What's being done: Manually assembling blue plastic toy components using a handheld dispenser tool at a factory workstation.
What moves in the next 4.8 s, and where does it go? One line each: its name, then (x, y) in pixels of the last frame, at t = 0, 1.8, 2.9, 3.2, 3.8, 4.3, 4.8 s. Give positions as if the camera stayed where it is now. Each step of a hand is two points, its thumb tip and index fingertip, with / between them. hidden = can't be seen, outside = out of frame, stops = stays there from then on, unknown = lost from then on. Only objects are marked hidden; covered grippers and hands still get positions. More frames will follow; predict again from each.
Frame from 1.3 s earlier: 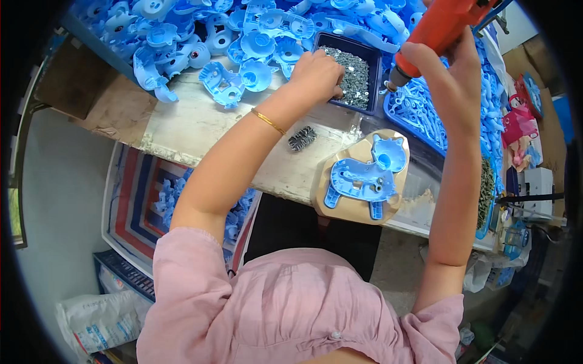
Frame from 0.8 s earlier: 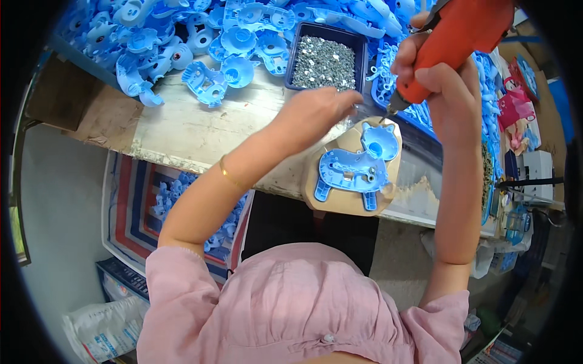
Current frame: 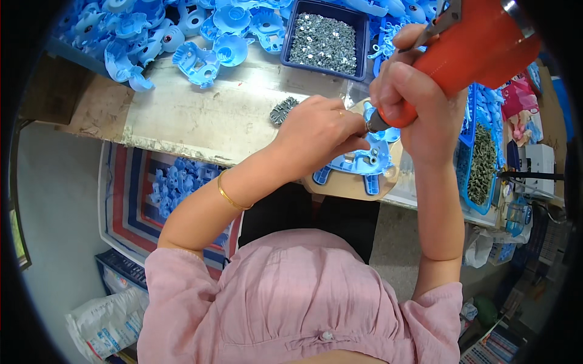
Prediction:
orange electric screwdriver: (460, 56) (363, 2) stops
black and metal dispenser gun: hidden (482, 47) (464, 126) (503, 65) (474, 6) stops
beige molded jig: (353, 159) (364, 151) (356, 148) (363, 145) (357, 147) (363, 144) (358, 141)
blue toy body shell: (364, 155) (375, 150) (377, 147) (397, 155) hidden hidden hidden
blue toy leg piece: hidden hidden hidden hidden hidden (484, 89) (394, 170)
left hand: (360, 155)/(356, 130) (355, 183)/(360, 157) (360, 178)/(359, 162) (362, 183)/(363, 172) (221, 221)/(214, 175) (361, 201)/(375, 179) (383, 177)/(403, 158)

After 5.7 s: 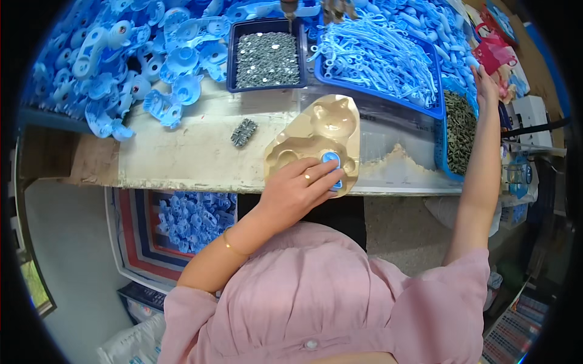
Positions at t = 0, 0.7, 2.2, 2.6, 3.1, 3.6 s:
blue toy body shell: (170, 103) (170, 103) (301, 151) (303, 150) (305, 155) (312, 151)
blue toy leg piece: (332, 169) (322, 183) stops
blue toy leg piece: hidden (285, 170) (280, 186) stops
left hand: (330, 195)/(339, 172) (231, 151)/(223, 143) (283, 184)/(282, 135) (281, 184)/(282, 136) (284, 189)/(285, 141) (297, 182)/(301, 142)
right hand: (479, 64)/(475, 63) (292, 194)/(295, 186) (320, 183)/(301, 170) (323, 184)/(301, 172) (340, 143)/(329, 131) (399, 62)/(403, 62)

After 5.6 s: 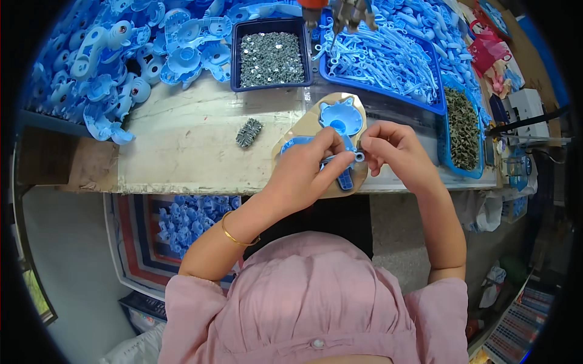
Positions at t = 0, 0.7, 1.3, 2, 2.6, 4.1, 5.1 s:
orange electric screwdriver: (312, 7) (312, 7) (312, 7) outside outside (365, 22) (342, 67)
blue toy body shell: (333, 136) (333, 136) (333, 136) (333, 136) (333, 136) (333, 136) (308, 159)
thin blue plastic link rod: (344, 157) (331, 161) (321, 154) (323, 155) (315, 157) stops
left hand: (350, 159)/(338, 155) (337, 166)/(331, 159) (308, 161)/(305, 134) (307, 158)/(302, 154) (268, 75)/(257, 73) (321, 140)/(311, 134) (311, 169)/(302, 128)
right hand: (361, 142)/(361, 147) (350, 161)/(349, 144) (344, 151)/(347, 140) (347, 151)/(343, 140) outside (306, 51)/(310, 24) (278, 111)/(290, 103)

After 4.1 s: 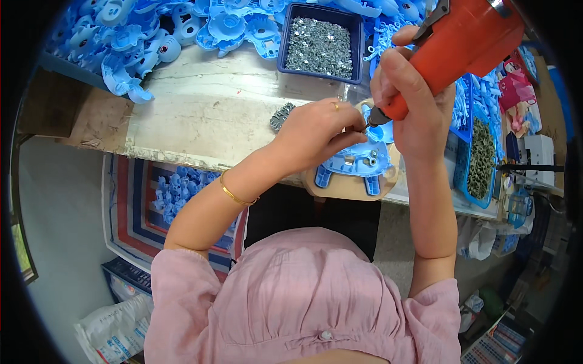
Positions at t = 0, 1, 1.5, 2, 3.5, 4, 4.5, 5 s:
orange electric screwdriver: (451, 50) (411, 79) (424, 43) stops
black and metal dispenser gun: hidden hidden hidden (486, 65) outside stops
beige molded jig: (353, 157) (353, 157) (353, 157) (362, 151) (388, 140) stops
blue toy body shell: (361, 155) (342, 157) (356, 150) (372, 150) (192, 214) hidden hidden hidden
blue toy leg piece: hidden hidden hidden hidden hidden hidden (421, 153) (348, 143)
left hand: (362, 142)/(354, 133) (341, 167)/(343, 125) (336, 168)/(326, 111) (358, 189)/(366, 162) (195, 244)/(184, 196) (308, 209)/(317, 177) (408, 184)/(443, 175) (349, 173)/(370, 151)
right hand: (392, 56)/(396, 30) (335, 103)/(349, 98) (429, 79)/(427, 34) unknown

